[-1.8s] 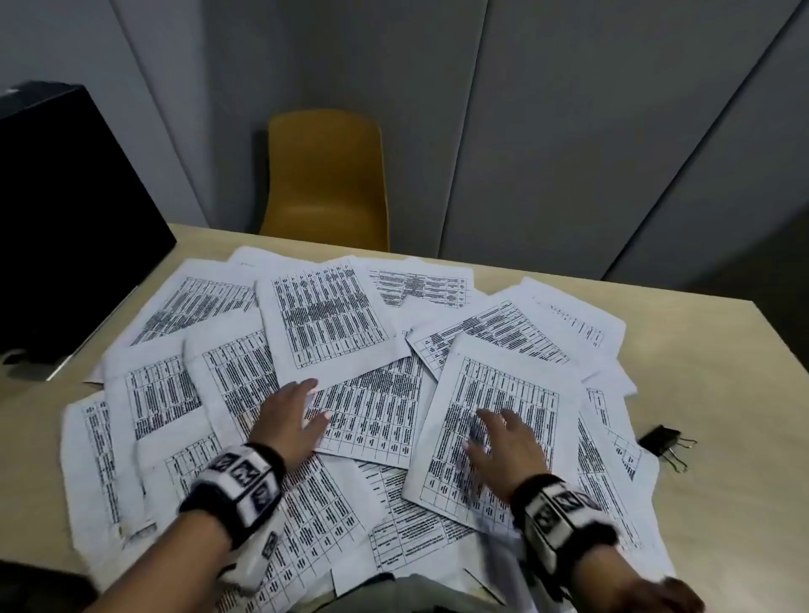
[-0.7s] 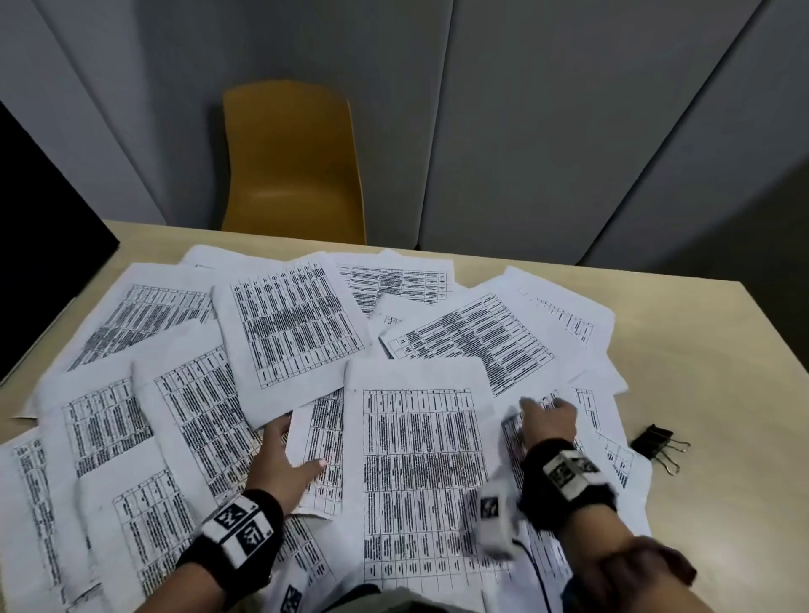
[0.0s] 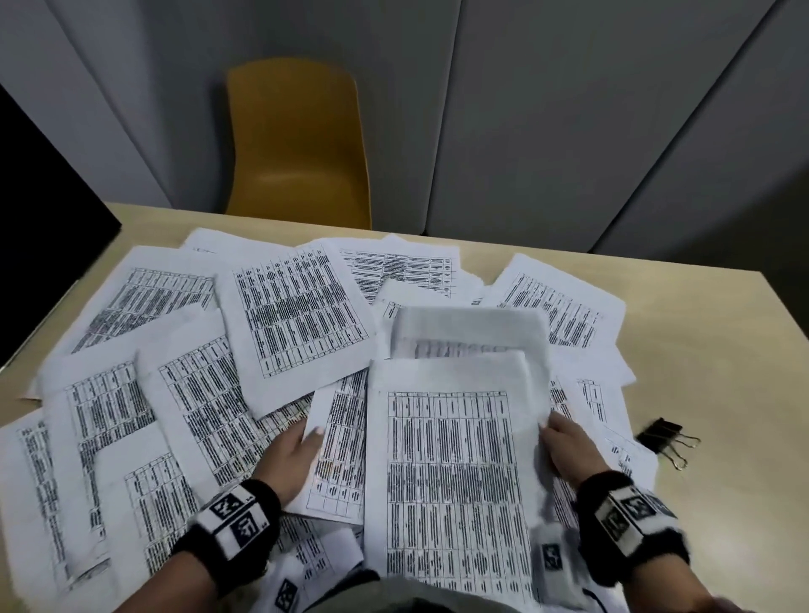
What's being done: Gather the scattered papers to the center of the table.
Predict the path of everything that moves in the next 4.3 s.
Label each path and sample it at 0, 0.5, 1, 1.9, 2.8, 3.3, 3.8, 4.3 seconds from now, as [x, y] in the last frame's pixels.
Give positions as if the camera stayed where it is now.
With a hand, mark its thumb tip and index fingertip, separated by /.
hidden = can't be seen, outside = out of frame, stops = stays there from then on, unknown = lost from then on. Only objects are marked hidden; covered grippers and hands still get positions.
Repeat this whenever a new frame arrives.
stack of printed papers: [453, 480] [433, 471] [432, 461] [426, 446] [413, 459] [417, 454] [423, 444] [422, 447]
printed paper sheet: [300, 313] [300, 313] [349, 359] hidden hidden hidden hidden hidden
bunch of printed sheets: [217, 407] [217, 407] [217, 407] [239, 398] [237, 402] [210, 402] [189, 414] [145, 338]
left hand: [325, 427]/[319, 413] [262, 377]/[208, 363] [292, 436]/[271, 378] [210, 449]/[148, 429] [212, 465]/[147, 464] [174, 471]/[118, 463] [186, 462]/[171, 458] [147, 419]/[134, 380]
right hand: [535, 424]/[520, 429] [483, 447]/[493, 461] [500, 435]/[501, 435] [477, 429]/[482, 427] [465, 437]/[470, 433] [464, 438]/[470, 433] [470, 435]/[473, 430] [471, 434]/[476, 426]

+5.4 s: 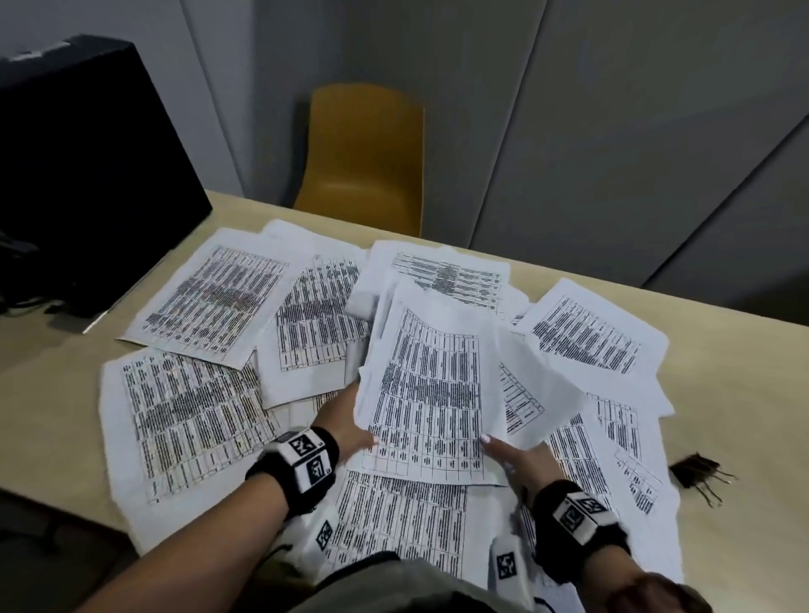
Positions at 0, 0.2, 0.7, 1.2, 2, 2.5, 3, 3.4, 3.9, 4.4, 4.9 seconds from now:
bunch of printed sheets: [217, 298] [217, 298] [217, 298] [217, 298] [264, 368] [279, 380] [289, 374] [297, 373] [316, 366] [303, 387] [260, 333]
left hand: [379, 441]/[366, 381] [374, 449]/[362, 388] [221, 418]/[159, 407] [266, 382]/[234, 354] [302, 447]/[261, 413] [223, 430]/[163, 415] [239, 403]/[197, 411] [269, 406]/[250, 420] [297, 409]/[279, 420] [272, 421]/[263, 423] [203, 366]/[200, 372]
right hand: [477, 437]/[498, 463] [479, 445]/[499, 452] [491, 440]/[515, 452] [493, 446]/[518, 454] [488, 444]/[517, 462] [489, 446]/[517, 459] [487, 444]/[519, 464] [485, 445]/[522, 470] [488, 444]/[518, 463] [491, 445]/[516, 451] [489, 443]/[519, 468]

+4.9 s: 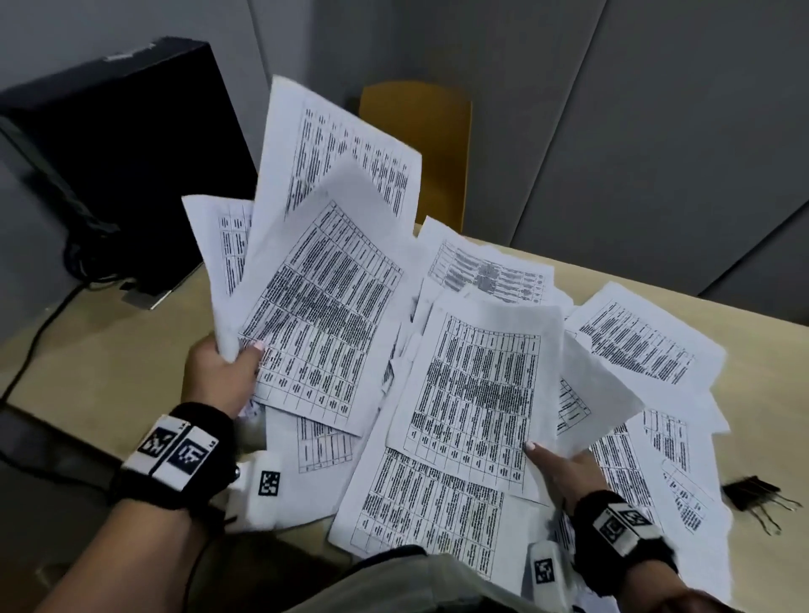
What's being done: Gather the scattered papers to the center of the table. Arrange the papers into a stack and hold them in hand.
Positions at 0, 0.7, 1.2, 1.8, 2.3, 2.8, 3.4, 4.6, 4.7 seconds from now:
stack of printed papers: [468, 420] [466, 416] [448, 397] [474, 401] [487, 399] [487, 381] [440, 393] [430, 391] [429, 391]
bunch of printed sheets: [322, 310] [334, 150] [426, 345] hidden hidden hidden hidden hidden hidden
bunch of printed sheets: [622, 468] [622, 468] [622, 468] [622, 468] [622, 468] [622, 468] [574, 469] [573, 489] [580, 492]
left hand: [259, 342]/[256, 348] [265, 191]/[254, 188] [369, 356]/[362, 353] [426, 374]/[412, 356] [413, 385]/[402, 370] [428, 363]/[405, 349] [389, 389]/[376, 385] [380, 398]/[366, 397] [380, 398]/[367, 397]
right hand: [526, 442]/[556, 470] [524, 445]/[540, 449] [528, 419]/[530, 440] [517, 403]/[533, 426] [527, 423]/[533, 425] [534, 420]/[559, 455] [574, 446]/[592, 435] [607, 486]/[656, 481] [627, 489]/[666, 485]

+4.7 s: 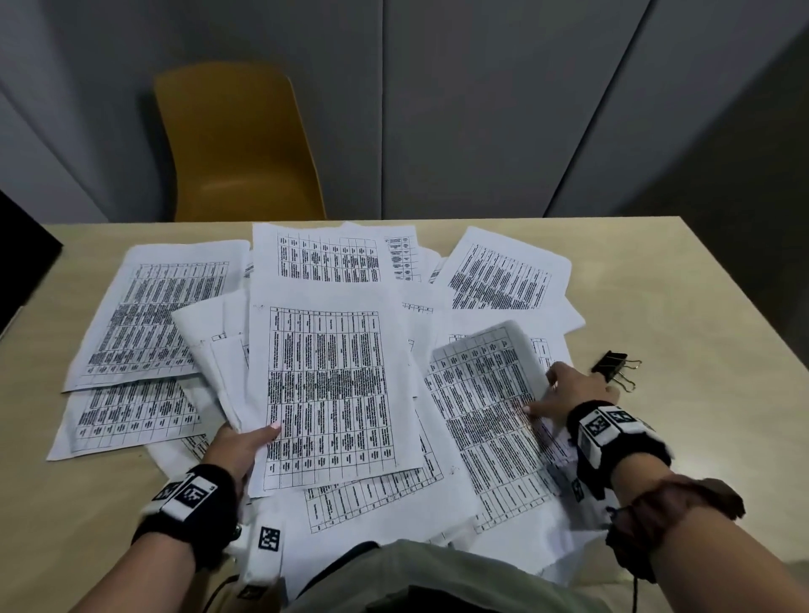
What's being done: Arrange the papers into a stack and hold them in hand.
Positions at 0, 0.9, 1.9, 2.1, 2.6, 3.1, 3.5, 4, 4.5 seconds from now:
bunch of printed sheets: [493, 423] [486, 406] [371, 389] [356, 398] hidden hidden hidden hidden hidden
bunch of printed sheets: [502, 281] [502, 281] [502, 281] [502, 281] [502, 281] [495, 281] [490, 335] [466, 324] [473, 331]
left hand: [280, 423]/[267, 425] [280, 426]/[270, 424] [278, 422]/[274, 419] [291, 415]/[280, 414] [273, 429]/[274, 428] [273, 428]/[273, 422] stops
right hand: [524, 405]/[551, 388] [517, 425]/[527, 417] [421, 385]/[437, 359] [423, 393]/[436, 365] [516, 344]/[554, 350] [526, 364]/[537, 353] [536, 410]/[543, 396] [458, 406]/[489, 404] [476, 407]/[486, 413]

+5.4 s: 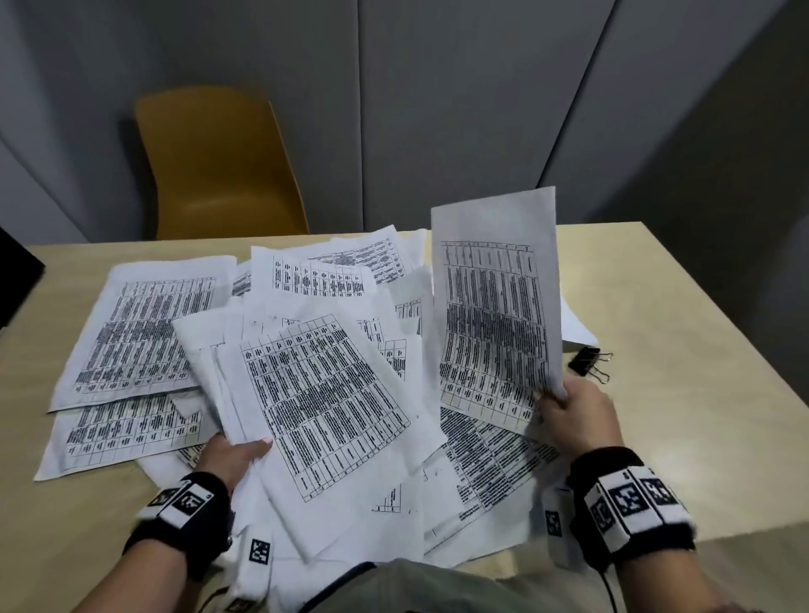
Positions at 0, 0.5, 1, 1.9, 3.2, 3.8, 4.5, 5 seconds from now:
stack of printed papers: [322, 411] [325, 410] [305, 410] [330, 401] [320, 382] [325, 389] [313, 383] [318, 388]
bunch of printed sheets: [496, 326] [542, 273] [403, 256] [382, 367] hidden hidden hidden hidden
printed paper sheet: [575, 326] [575, 326] [575, 326] [575, 326] [575, 326] [539, 235] [473, 238] [442, 272]
left hand: [269, 444]/[261, 438] [269, 445]/[259, 440] [263, 446]/[256, 444] [263, 451]/[263, 442] [256, 440]/[257, 434] [256, 446]/[257, 434] [252, 448]/[252, 440] [258, 445]/[256, 439]
right hand: [544, 396]/[535, 392] [623, 333]/[615, 339] [476, 310]/[482, 323] [427, 402]/[436, 413] [486, 357]/[487, 349] [489, 341]/[505, 331] [462, 389]/[467, 367] [430, 382]/[459, 377]

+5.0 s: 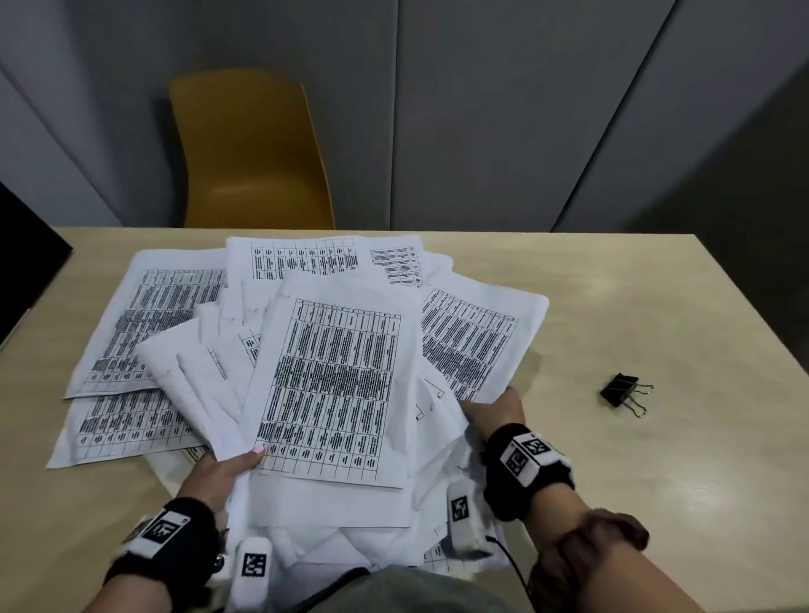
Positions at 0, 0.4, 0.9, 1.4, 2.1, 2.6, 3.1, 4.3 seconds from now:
stack of printed papers: [329, 394] [331, 394] [338, 398] [347, 402] [349, 406] [345, 428] [327, 414] [335, 380]
printed paper sheet: [468, 341] [462, 350] [492, 348] [489, 350] [585, 259] [476, 207] [396, 366] hidden
left hand: [264, 450]/[262, 443] [264, 450]/[262, 435] [272, 449]/[266, 438] [273, 452]/[270, 440] [273, 454]/[265, 445] [286, 450]/[274, 442] [269, 419]/[269, 418] [259, 447]/[257, 429]
right hand: [446, 401]/[478, 397] [457, 420]/[462, 407] [539, 402]/[533, 408] [543, 409]/[528, 413] [662, 317]/[644, 328] [501, 275]/[509, 283] [451, 414]/[454, 425] [504, 365]/[540, 361]

